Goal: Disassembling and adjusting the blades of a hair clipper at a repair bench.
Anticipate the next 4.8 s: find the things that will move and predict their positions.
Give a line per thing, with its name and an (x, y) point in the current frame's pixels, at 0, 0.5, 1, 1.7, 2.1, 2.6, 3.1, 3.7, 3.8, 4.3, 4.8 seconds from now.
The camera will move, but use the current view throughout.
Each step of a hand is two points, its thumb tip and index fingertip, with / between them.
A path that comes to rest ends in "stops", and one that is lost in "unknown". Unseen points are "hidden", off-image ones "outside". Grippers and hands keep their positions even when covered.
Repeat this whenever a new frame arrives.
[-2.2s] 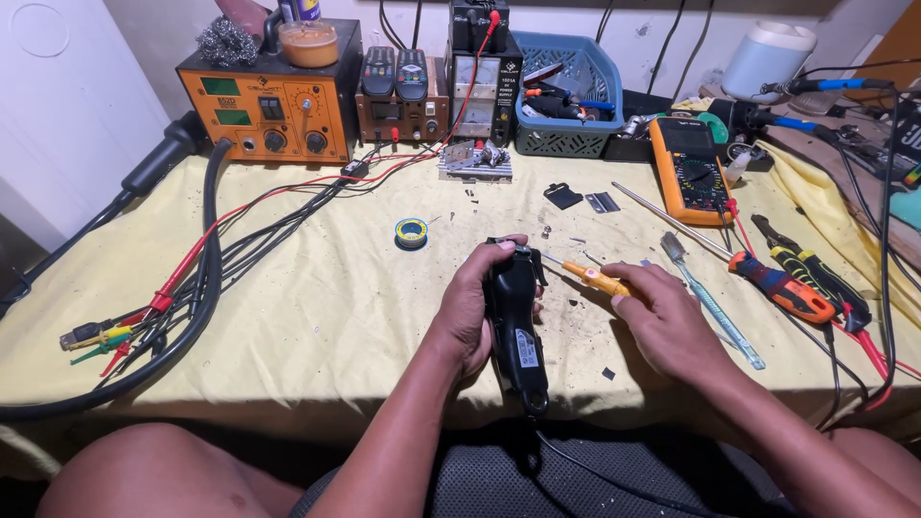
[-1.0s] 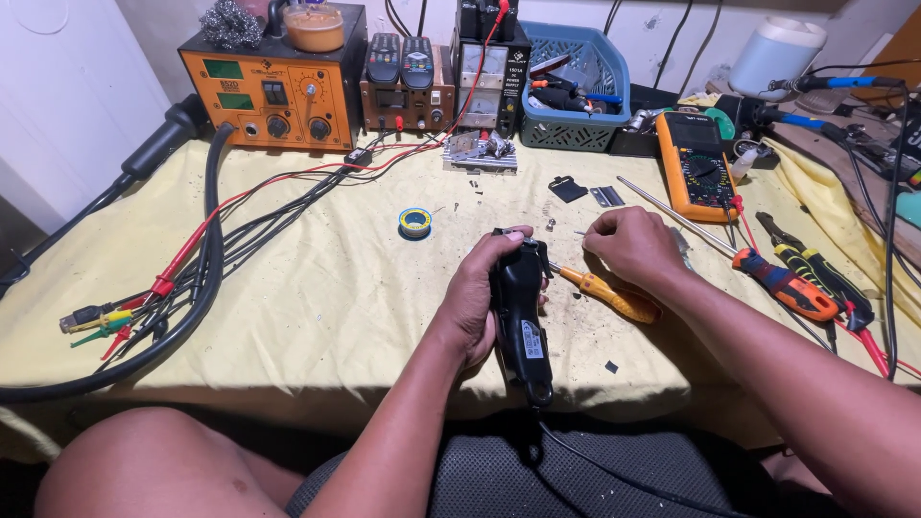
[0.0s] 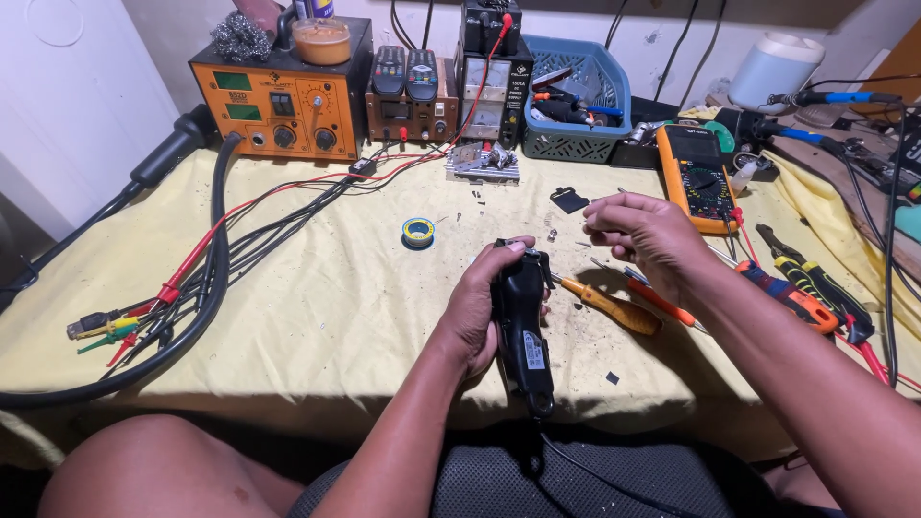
left hand: (527, 248)/(535, 242) (527, 248)/(535, 244) (530, 248)/(535, 242) (534, 261)/(535, 250) (535, 263)/(534, 254) (537, 262)/(534, 251) (488, 233)/(523, 235) (489, 233)/(513, 234) (489, 243)/(508, 237) (500, 248)/(510, 248) (496, 248)/(507, 256)
right hand: (589, 223)/(587, 209) (598, 266)/(594, 259) (598, 271)/(594, 260) (509, 239)/(502, 235) (510, 250)/(504, 247) (510, 242)/(507, 240) (527, 236)/(523, 230) (510, 237)/(506, 232) (508, 235)/(504, 230) (493, 245)/(489, 240) (549, 238)/(545, 233)

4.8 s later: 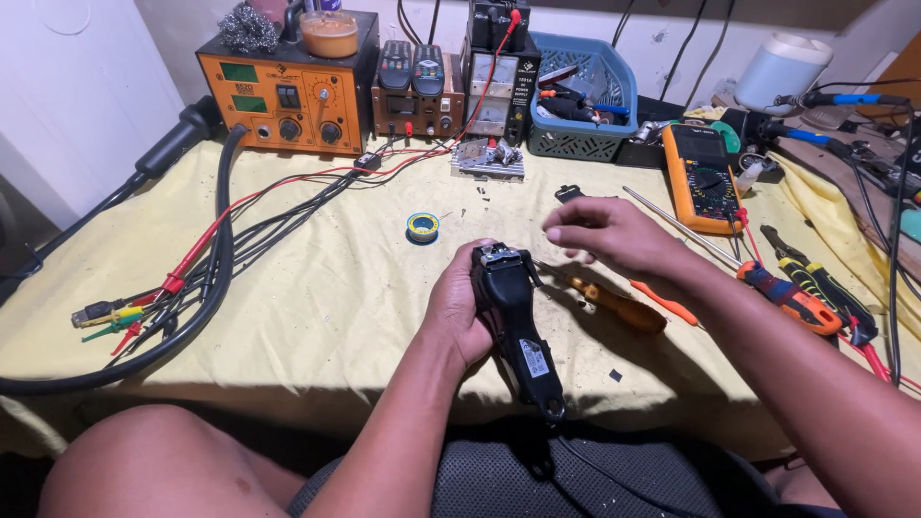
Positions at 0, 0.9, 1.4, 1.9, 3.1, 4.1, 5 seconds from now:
yellow-handled screwdriver: (604, 298) (563, 265) (562, 263) (565, 262) (603, 202) (582, 208) (577, 211)
left hand: (497, 245)/(508, 253) (490, 245)/(493, 252) (490, 245)/(495, 250) (491, 247)/(487, 250) (480, 229)/(496, 251) (486, 235)/(498, 248) (488, 233)/(499, 247)
right hand: (550, 235)/(546, 230) (576, 269)/(553, 250) (577, 267)/(550, 252) (576, 273)/(552, 247) (622, 223)/(629, 202) (591, 177)/(623, 167) (583, 183)/(615, 175)

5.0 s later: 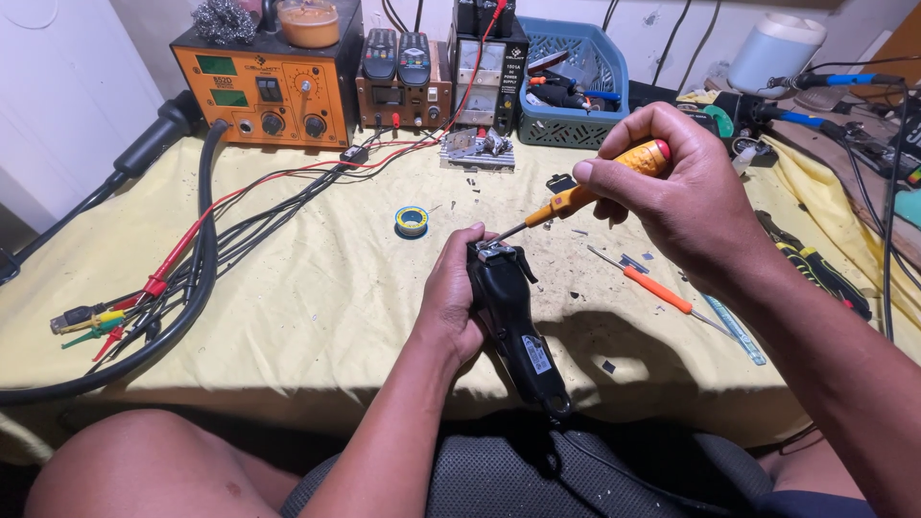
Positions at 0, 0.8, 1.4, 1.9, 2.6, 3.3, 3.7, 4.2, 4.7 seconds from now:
yellow-handled screwdriver: (570, 200) (571, 201) (588, 195) (587, 202) (586, 208) (587, 217) (582, 222) (579, 234) (566, 243)
right hand: (576, 170)/(608, 161) (576, 171)/(607, 162) (611, 167)/(635, 172) (610, 176)/(631, 179) (606, 181)/(629, 186) (607, 189)/(624, 190) (601, 198)/(621, 203) (604, 209)/(620, 216) (576, 246)/(603, 229)

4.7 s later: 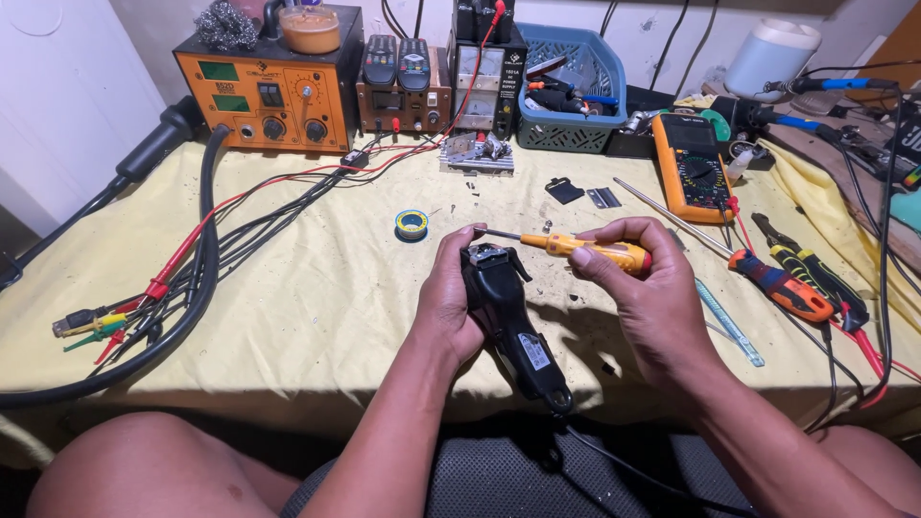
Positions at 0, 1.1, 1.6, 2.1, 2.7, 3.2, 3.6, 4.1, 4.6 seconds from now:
yellow-handled screwdriver: (564, 246) (554, 254) (558, 247) (570, 236) (575, 184) (580, 182) (575, 203) (573, 190) (561, 172)
tiny screw: (481, 230) (476, 232) (479, 231) (481, 216) (480, 226) (481, 208) (482, 222) (485, 231) hidden
right hand: (574, 249)/(601, 232) (571, 259)/(576, 245) (574, 257)/(581, 239) (587, 241)/(603, 226) (608, 147)/(634, 135) (619, 150)/(644, 149) (611, 172)/(631, 171) (595, 155)/(614, 142) (574, 147)/(602, 94)

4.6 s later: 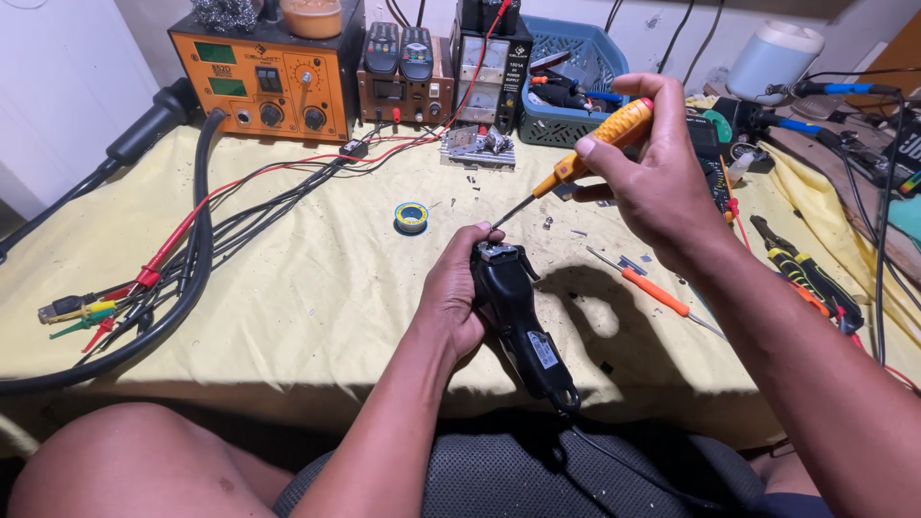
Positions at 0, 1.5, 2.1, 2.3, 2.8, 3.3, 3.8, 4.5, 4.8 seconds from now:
yellow-handled screwdriver: (568, 168) (577, 180) (567, 193) (567, 196) (551, 189) (540, 187) stops
left hand: (489, 225)/(499, 237) (471, 211)/(505, 232) (468, 209)/(501, 234) (470, 211)/(501, 235) (474, 215)/(497, 233) stops
right hand: (583, 143)/(613, 89) (596, 156)/(643, 110) (580, 172)/(625, 124) (580, 175)/(626, 125) (575, 149)/(584, 88) (559, 121)/(560, 92) (578, 107)/(555, 89) (563, 114)/(553, 103) (555, 118)/(556, 102)

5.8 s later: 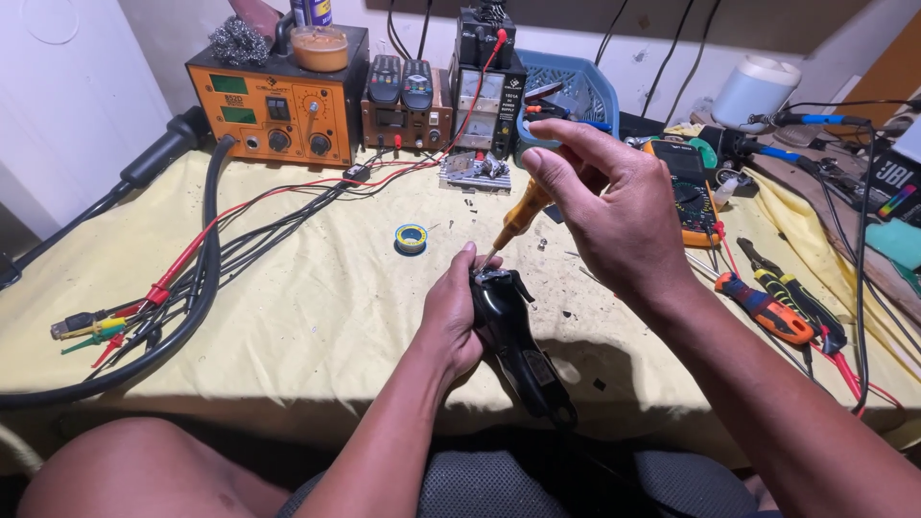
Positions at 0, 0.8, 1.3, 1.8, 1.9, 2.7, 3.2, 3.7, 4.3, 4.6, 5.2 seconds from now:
black corded hair clipper: (518, 347) (519, 346) (517, 348) (518, 355) (518, 356) (518, 363) (521, 359) (521, 360) (519, 367) stops
yellow-handled screwdriver: (525, 210) (530, 210) (526, 213) (531, 216) (532, 218) (533, 224) (578, 212) (581, 229) (576, 225) (576, 232) (572, 234)
left hand: (472, 243)/(496, 262) (469, 245)/(496, 260) (463, 246)/(501, 261) (474, 248)/(505, 266) (472, 247)/(504, 267) (477, 250)/(506, 273) (477, 248)/(510, 271) (478, 246)/(512, 268) (482, 249)/(513, 273) stops
right hand: (530, 157)/(527, 136) (536, 166)/(530, 116) (536, 177)/(513, 138) (530, 183)/(516, 158) (530, 178)/(526, 166) (536, 189)/(547, 192) (605, 170)/(608, 178) (605, 190)/(609, 204) (585, 188)/(590, 201) (587, 196)/(597, 212) (587, 197)/(602, 217)

